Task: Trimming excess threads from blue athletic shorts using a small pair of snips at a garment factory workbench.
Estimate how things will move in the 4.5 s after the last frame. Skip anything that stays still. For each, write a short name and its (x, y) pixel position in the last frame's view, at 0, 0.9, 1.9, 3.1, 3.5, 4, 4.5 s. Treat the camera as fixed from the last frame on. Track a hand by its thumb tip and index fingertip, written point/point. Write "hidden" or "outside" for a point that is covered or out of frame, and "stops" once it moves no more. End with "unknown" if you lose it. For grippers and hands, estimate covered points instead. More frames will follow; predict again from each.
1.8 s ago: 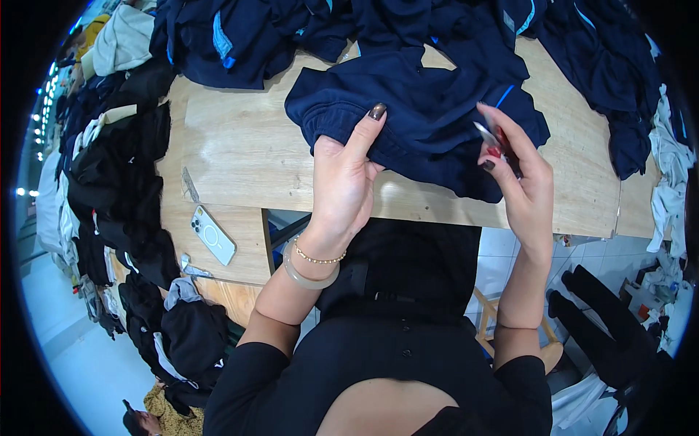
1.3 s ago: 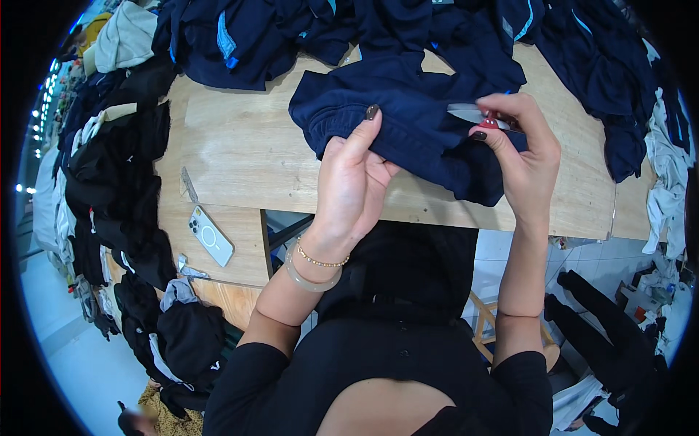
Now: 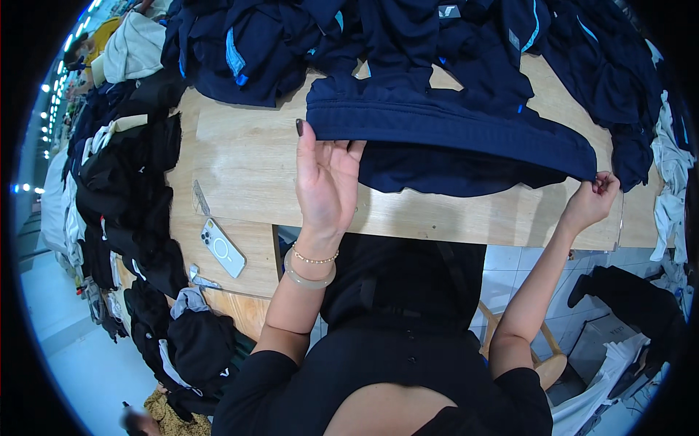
navy shorts with blue stripe: (442, 133) (442, 133) (438, 132) (437, 135) (509, 117) (608, 116) (424, 106)
red-handled thread snips: (600, 184) (601, 191) (502, 184) (512, 184) (651, 117) hidden hidden
left hand: (298, 126)/(335, 94) (257, 133)/(311, 97) (358, 144)/(387, 123) (433, 203)/(449, 181) (403, 152)/(367, 94) (443, 91)/(451, 93) (133, 111)/(147, 91)
right hand: (589, 172)/(596, 175) (594, 188)/(600, 184) (488, 177)/(484, 193) (506, 162)/(465, 136) (628, 95)/(609, 35) unknown

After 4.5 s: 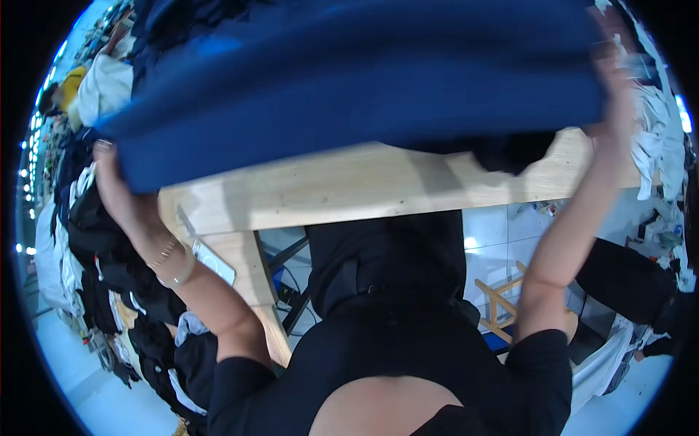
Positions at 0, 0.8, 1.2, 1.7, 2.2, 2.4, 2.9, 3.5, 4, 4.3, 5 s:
navy shorts with blue stripe: (366, 93) (385, 134) (382, 133) (381, 129) (378, 129) (378, 128) (374, 129) stops
red-handled thread snips: hidden (496, 120) (489, 114) (487, 108) (466, 106) (466, 105) (487, 105) (486, 92) (483, 92) (477, 96) (470, 80)
left hand: (113, 143)/(123, 125) (445, 132)/(447, 114) (433, 121)/(434, 116) (434, 109)/(434, 105) (434, 106)/(433, 104) (433, 106)/(432, 103) (431, 107)/(433, 97) (427, 107)/(430, 100) (427, 105)/(428, 98) (431, 106)/(435, 100) (431, 99)/(441, 95)

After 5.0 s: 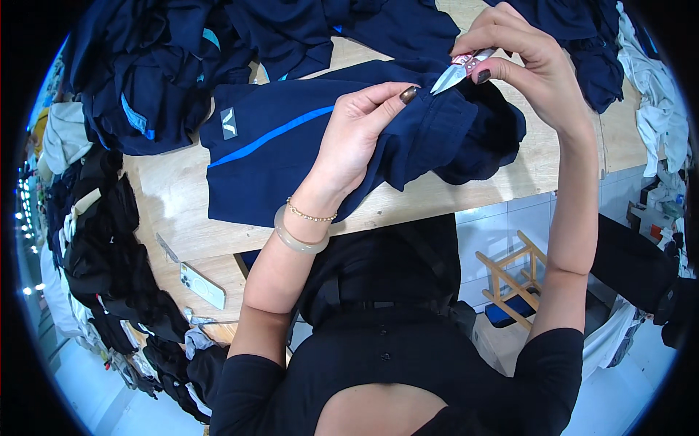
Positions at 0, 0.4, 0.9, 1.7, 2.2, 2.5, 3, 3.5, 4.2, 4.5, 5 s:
navy shorts with blue stripe: (330, 140) (331, 139) (331, 138) (377, 142) (360, 143) (353, 139) (354, 145) (343, 145) (361, 141) stops
red-handled thread snips: (460, 69) (450, 72) (456, 73) (542, 159) (511, 129) (512, 118) (522, 120) (546, 116) (455, 87) (457, 79) (400, 127)
left hand: (407, 95)/(420, 86) (408, 97)/(422, 88) (413, 100)/(427, 91) (352, 159)/(361, 120) (213, 173)/(212, 176) (214, 183)/(216, 183) (220, 184)/(212, 179) (396, 157)/(391, 138) (382, 141)/(384, 136) (372, 138)/(373, 137) (372, 132)/(370, 133)
right hand: (481, 67)/(462, 49) (474, 85)/(469, 67) (477, 89)/(471, 72) (517, 151)/(504, 151) (483, 130)/(485, 132) (491, 120)/(488, 120) (504, 120)/(499, 128) (509, 112)/(502, 105) (439, 93)/(423, 99) (449, 97)/(443, 95) (407, 127)/(408, 115)

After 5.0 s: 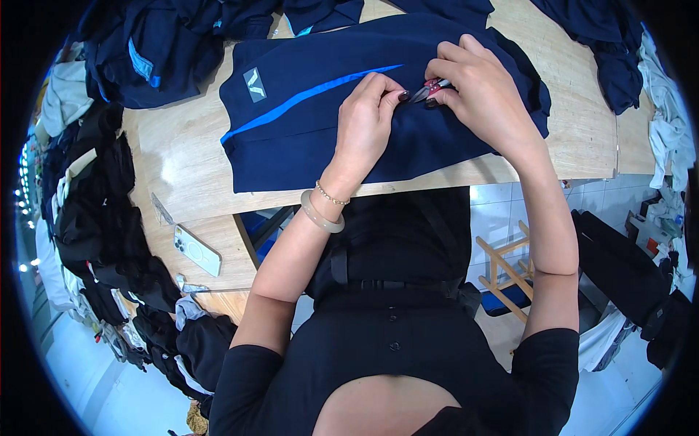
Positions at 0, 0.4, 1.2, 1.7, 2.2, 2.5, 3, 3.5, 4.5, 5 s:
navy shorts with blue stripe: (380, 100) (380, 99) (363, 105) (371, 92) (379, 90) (390, 91) (441, 84) (436, 86) (435, 79) (435, 79)
red-handled thread snips: (429, 89) (427, 92) (535, 109) (550, 72) (411, 70) (414, 53) (498, 13) (448, 4) (463, 61) (485, 45)
left hand: (398, 93)/(395, 94) (400, 93)/(397, 94) (217, 130)/(233, 136) (244, 122)/(252, 104) (276, 91)/(286, 60) (332, 66)/(336, 12) (400, 104)/(413, 77) (376, 55)/(392, 65) (358, 53)/(385, 53) (355, 56)/(376, 53)
right hand: (437, 91)/(439, 78) (439, 94)/(436, 80) (522, 95)/(523, 97) (530, 69)/(547, 71) (361, 80)/(352, 41) (363, 52)/(364, 44) (449, 7)/(447, 16) (407, 17)/(406, 12) (441, 83)/(457, 44) (462, 64)/(480, 27)

